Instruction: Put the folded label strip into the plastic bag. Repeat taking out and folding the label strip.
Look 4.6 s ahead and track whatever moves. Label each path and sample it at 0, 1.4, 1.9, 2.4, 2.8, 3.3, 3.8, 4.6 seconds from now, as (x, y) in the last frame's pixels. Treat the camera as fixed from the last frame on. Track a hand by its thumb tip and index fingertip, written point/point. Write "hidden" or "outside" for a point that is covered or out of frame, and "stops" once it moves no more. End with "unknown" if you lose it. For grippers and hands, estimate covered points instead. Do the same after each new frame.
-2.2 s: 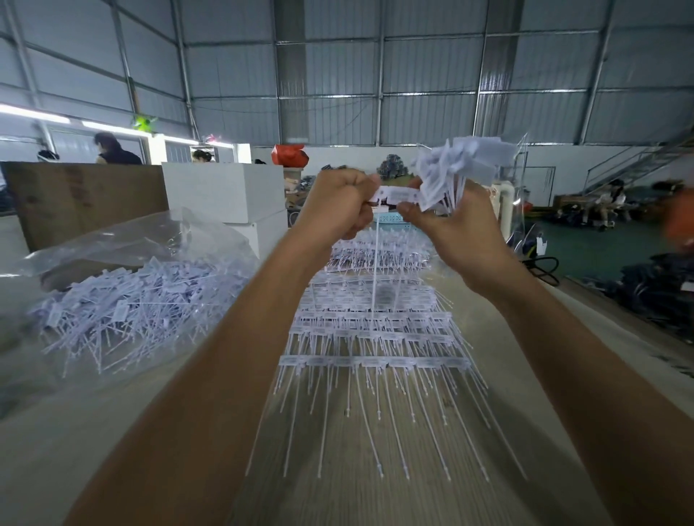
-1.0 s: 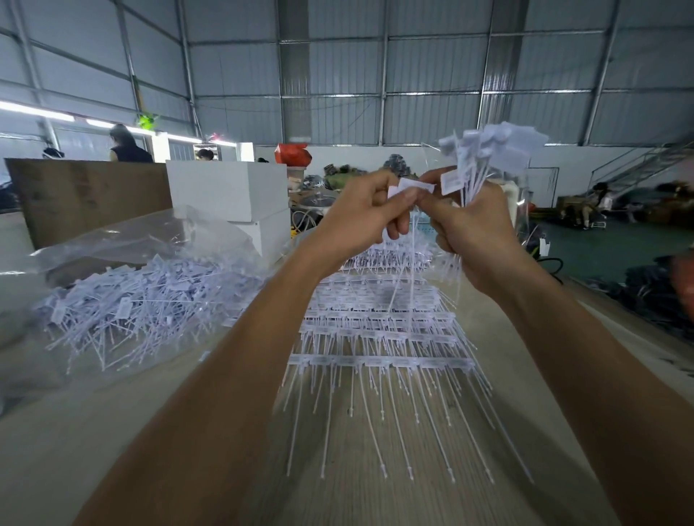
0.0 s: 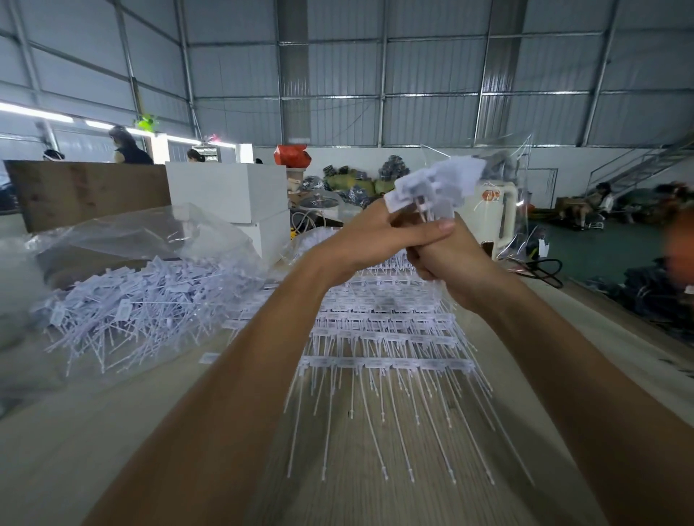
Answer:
bunch of white label tags: (436, 193) (113, 271) hidden hidden hidden hidden hidden hidden
white label strip with ties: (377, 363) (377, 363) (377, 363) (377, 363) (347, 352) (403, 272) (401, 231) (400, 213)
clear plastic bag of tags: (141, 296) (141, 296) (139, 282) (136, 266) (128, 277) stops
left hand: (451, 221)/(459, 198) (121, 291)/(117, 307) unknown
right hand: (408, 223)/(400, 234) (384, 338)/(372, 333) (385, 332)/(372, 328) (390, 325)/(386, 323) (389, 317)/(395, 337) (404, 240)/(409, 269) (466, 245)/(448, 239) (423, 217)/(426, 212)

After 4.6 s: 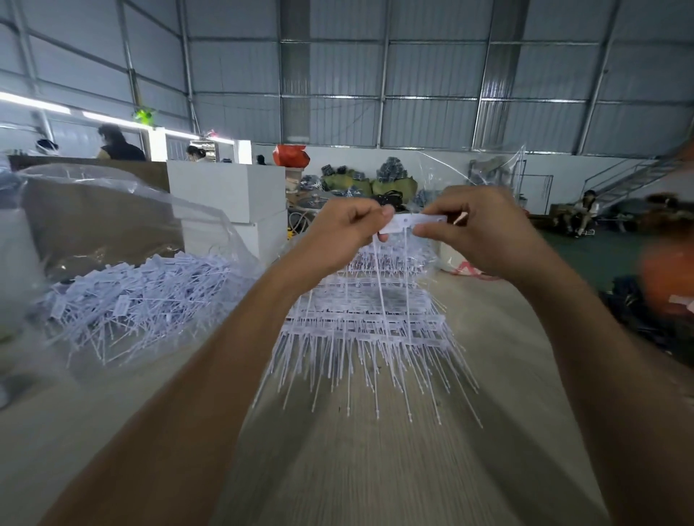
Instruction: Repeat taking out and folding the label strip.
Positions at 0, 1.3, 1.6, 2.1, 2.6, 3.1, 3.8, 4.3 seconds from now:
white label strip with ties: (390, 226) (391, 224) (392, 223) (385, 224) (385, 221) (381, 232) (402, 204) (392, 197)
left hand: (388, 208)/(382, 239) (401, 212)/(393, 218) (391, 197)/(394, 207) (383, 195)/(390, 202) (386, 195)/(396, 202) (402, 200)/(388, 215) (399, 190)/(400, 200) (386, 172)/(391, 184)
right hand: (414, 227)/(417, 222) (415, 227)/(411, 216) (407, 224)/(419, 217) (401, 225)/(415, 223) (404, 225)/(411, 227) (399, 219)/(414, 220) (399, 207)/(407, 208) (393, 209)/(382, 227)

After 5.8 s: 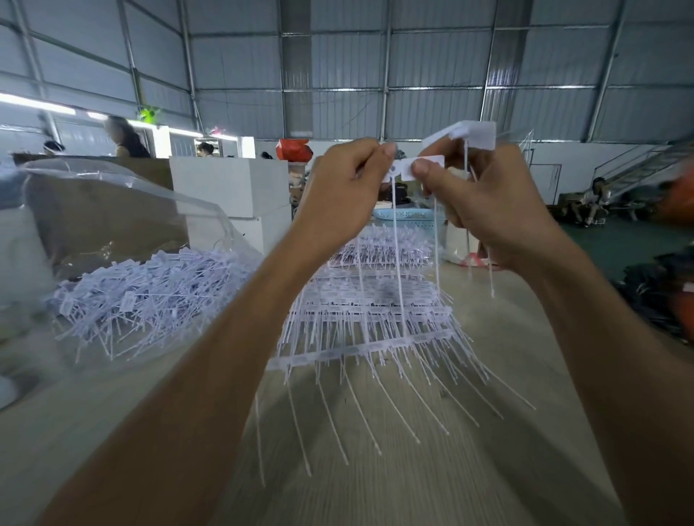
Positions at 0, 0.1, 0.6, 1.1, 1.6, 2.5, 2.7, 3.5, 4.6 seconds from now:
white label strip with ties: (403, 169) (398, 172) (400, 168) (405, 195) (405, 178) (405, 175) (397, 173) (422, 177) (408, 185)
left hand: (388, 140)/(377, 183) (384, 143)/(370, 185) (379, 136)/(371, 185) (385, 182)/(386, 188) (393, 167)/(393, 187) (389, 158)/(376, 198) (375, 142)/(357, 192) (404, 152)/(375, 199) (389, 159)/(377, 202)
right hand: (414, 162)/(419, 164) (402, 170)/(412, 172) (393, 178)/(405, 159) (398, 209)/(403, 232) (465, 175)/(451, 195) (418, 159)/(416, 172) (400, 164)/(397, 188) (428, 182)/(424, 181) (415, 186)/(408, 188)

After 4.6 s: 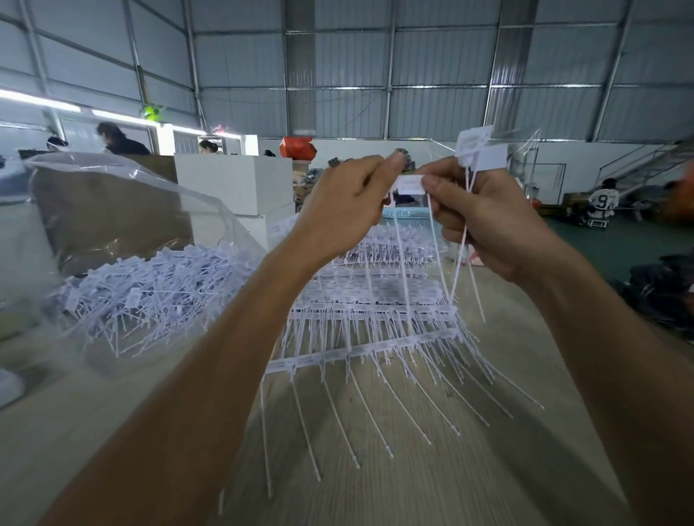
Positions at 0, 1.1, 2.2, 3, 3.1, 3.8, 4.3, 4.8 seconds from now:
white label strip with ties: (418, 182) (427, 201) (427, 191) (426, 188) (425, 188) (407, 216) (419, 207) (418, 207)
left hand: (399, 155)/(385, 199) (402, 194)/(382, 206) (404, 205)/(400, 207) (390, 185)/(394, 216) (391, 188)/(400, 219) (382, 217)/(382, 221) (383, 222)/(398, 231) (397, 235)/(393, 224)
right hand: (424, 183)/(417, 185) (415, 208)/(411, 208) (404, 207)/(405, 200) (403, 201)/(410, 215) (404, 201)/(411, 216) (418, 238)/(408, 193) (420, 206)/(424, 200) (388, 233)/(397, 214)

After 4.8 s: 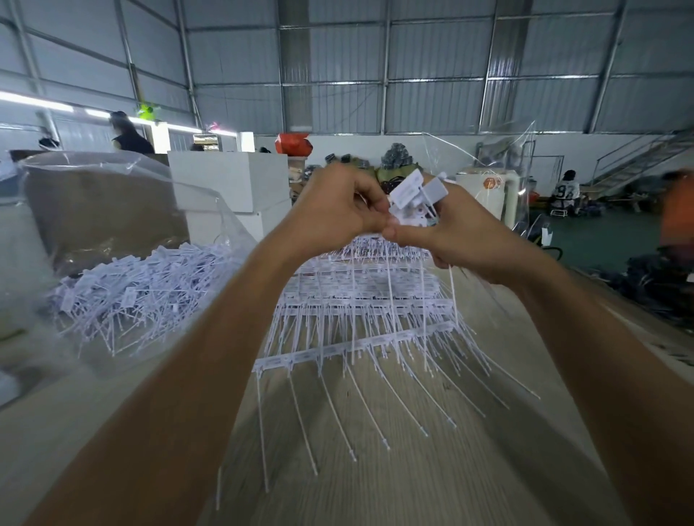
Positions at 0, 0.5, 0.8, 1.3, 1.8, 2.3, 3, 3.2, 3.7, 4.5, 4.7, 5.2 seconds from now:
white label strip with ties: (412, 200) (432, 173) (415, 168) (436, 169) (424, 196) (430, 189) (392, 193) (360, 209) (422, 181) (422, 173) (412, 181) (372, 201)
left hand: (392, 229)/(387, 218) (398, 164)/(380, 198) (374, 168)/(378, 192) (389, 194)/(398, 212) (398, 201)/(395, 189) (388, 187)/(387, 197) (362, 204)/(374, 218) (334, 176)/(341, 200) (386, 209)/(403, 211) (386, 181)/(384, 179) (378, 179)/(382, 174) (336, 182)/(347, 173)
right hand: (382, 227)/(390, 207) (402, 190)/(404, 181) (387, 178)/(401, 164) (419, 166)/(421, 172) (396, 197)/(395, 215) (409, 175)/(405, 191) (375, 204)/(383, 195) (350, 230)/(342, 225) (414, 167)/(416, 181) (389, 177)/(398, 196) (386, 191)/(388, 190) (364, 225)/(355, 193)

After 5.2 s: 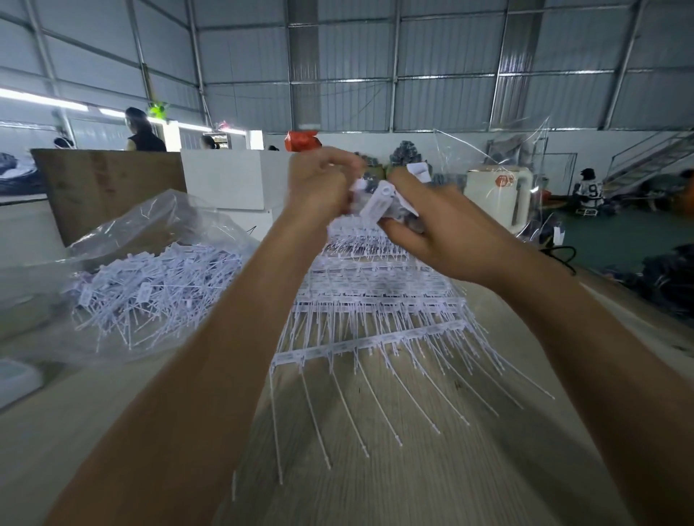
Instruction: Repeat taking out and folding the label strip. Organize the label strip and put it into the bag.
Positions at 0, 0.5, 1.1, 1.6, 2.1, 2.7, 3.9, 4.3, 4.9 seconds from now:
white label strip with ties: (386, 197) (445, 145) (473, 140) (423, 189) (311, 153) (172, 275) (175, 266) (161, 272) hidden
white label strip with ties: (365, 343) (365, 343) (365, 343) (365, 343) (365, 343) (365, 343) (365, 343) (365, 343) (329, 342)
left hand: (350, 179)/(361, 170) (403, 158)/(410, 137) (478, 159)/(489, 188) (428, 225)/(412, 248) (312, 171)/(316, 199) (180, 278)/(184, 282) (175, 284)/(162, 268) (147, 277)/(149, 263) (254, 357)/(248, 336)
right hand: (379, 222)/(370, 190) (420, 149)/(425, 144) (447, 143)/(444, 150) (412, 180)/(397, 188) (407, 235)/(403, 211) (388, 327)/(381, 316) (421, 285)/(408, 286) (409, 288)/(402, 291) (358, 309)/(351, 302)

